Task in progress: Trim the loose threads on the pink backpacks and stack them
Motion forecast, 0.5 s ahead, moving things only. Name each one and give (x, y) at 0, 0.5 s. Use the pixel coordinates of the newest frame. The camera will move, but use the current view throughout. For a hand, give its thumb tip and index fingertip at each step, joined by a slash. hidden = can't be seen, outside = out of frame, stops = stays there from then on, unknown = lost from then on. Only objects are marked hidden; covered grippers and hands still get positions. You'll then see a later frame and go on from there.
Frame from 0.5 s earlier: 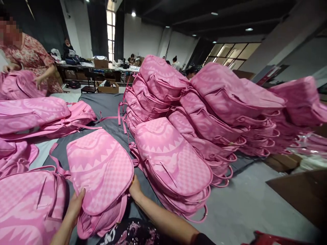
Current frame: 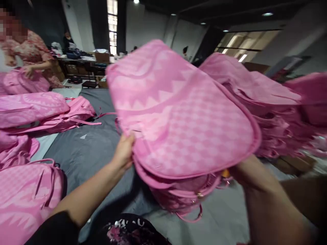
pink shark-print backpack: (179, 122) (155, 127)
left hand: (133, 134)/(132, 127) (127, 156)/(122, 146)

